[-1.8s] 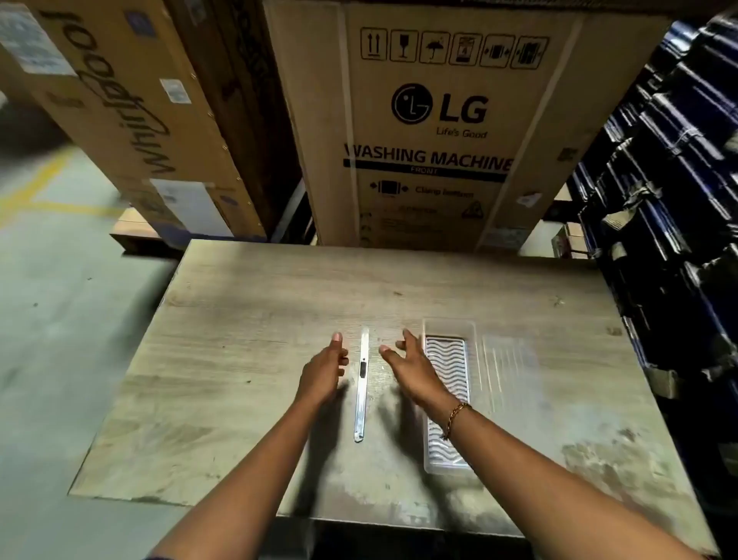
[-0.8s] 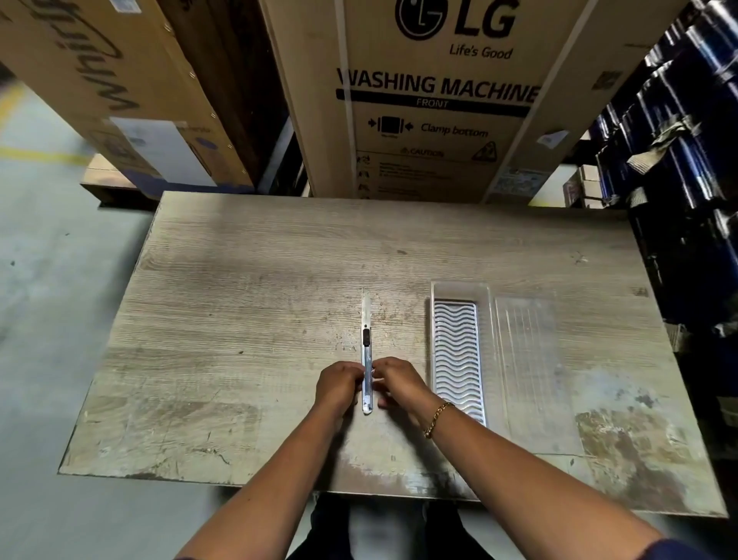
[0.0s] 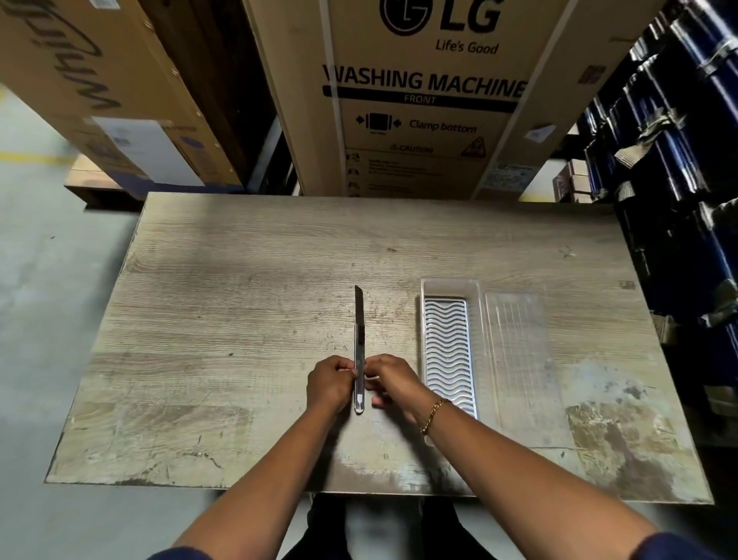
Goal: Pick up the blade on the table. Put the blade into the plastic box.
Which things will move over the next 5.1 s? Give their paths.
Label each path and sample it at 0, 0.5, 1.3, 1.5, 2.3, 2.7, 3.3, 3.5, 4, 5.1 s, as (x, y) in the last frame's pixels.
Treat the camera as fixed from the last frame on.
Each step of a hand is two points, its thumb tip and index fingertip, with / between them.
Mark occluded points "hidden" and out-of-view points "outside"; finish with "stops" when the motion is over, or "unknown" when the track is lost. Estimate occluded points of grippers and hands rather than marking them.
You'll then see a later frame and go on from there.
silver utility knife: (359, 357) (366, 341) (375, 333) (374, 334) (372, 332) (373, 329) (378, 324) (382, 325) (418, 327) (456, 356)
left hand: (356, 369)/(357, 369) (359, 360)/(361, 355) (372, 348)/(373, 340) (371, 347)/(373, 339) (369, 345)/(370, 334) (369, 341)/(370, 331) (373, 335)/(374, 326) (377, 336)/(377, 327) (410, 337)/(412, 330) (457, 321)/(469, 359)
right hand: (365, 368)/(359, 366) (372, 328)/(369, 323) (373, 321)/(372, 318) (373, 333)/(368, 326) (372, 354)/(367, 342) (375, 357)/(371, 344) (381, 350)/(378, 341) (385, 352)/(382, 343) (435, 316)/(418, 311) (463, 341)/(450, 353)

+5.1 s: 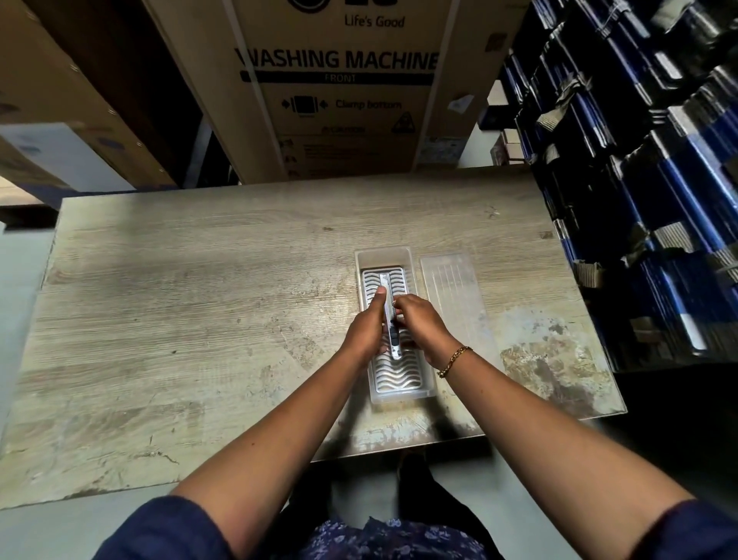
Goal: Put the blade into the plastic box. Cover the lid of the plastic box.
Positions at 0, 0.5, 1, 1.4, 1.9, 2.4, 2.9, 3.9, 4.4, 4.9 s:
silver utility knife: (390, 316) (391, 328) (390, 334) (391, 334) (392, 333) (392, 333) (391, 335) (393, 327) stops
translucent plastic lid: (459, 313) (459, 313) (459, 313) (459, 313) (459, 313) (459, 313) (459, 313) (459, 313) (466, 320) (462, 289)
left hand: (385, 283)/(402, 317) (384, 290)/(398, 312) (386, 294)/(413, 333) (385, 295)/(414, 335) (384, 296)/(412, 329) (387, 299)/(418, 330) (384, 295)/(410, 325) (444, 284)/(441, 304) (446, 288)/(446, 313) (451, 288)/(432, 288)
right hand: (395, 302)/(387, 315) (392, 313)/(386, 325) (385, 315)/(382, 335) (386, 315)/(386, 335) (387, 315)/(384, 336) (388, 314)/(384, 335) (384, 315)/(386, 333) (495, 316)/(490, 314) (496, 329)/(490, 328) (492, 306)/(492, 299)

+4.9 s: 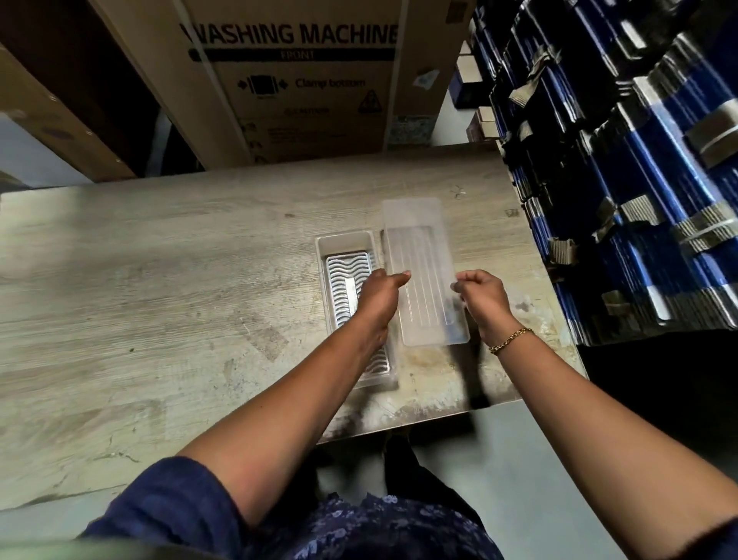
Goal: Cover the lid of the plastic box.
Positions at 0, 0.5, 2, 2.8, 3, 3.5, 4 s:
translucent plastic lid: (423, 271) (363, 298) (354, 306) stops
left hand: (410, 270)/(394, 272) (337, 316)/(329, 297) (351, 333)/(331, 299) (344, 290)/(328, 259) (342, 278)/(324, 247) (343, 281)/(324, 249) (342, 266)/(326, 236)
right hand: (455, 287)/(454, 280) (395, 308)/(396, 300) (362, 330)/(369, 293) (355, 288)/(363, 249) (353, 275)/(362, 238) (354, 277)/(362, 241) (352, 262)/(356, 227)

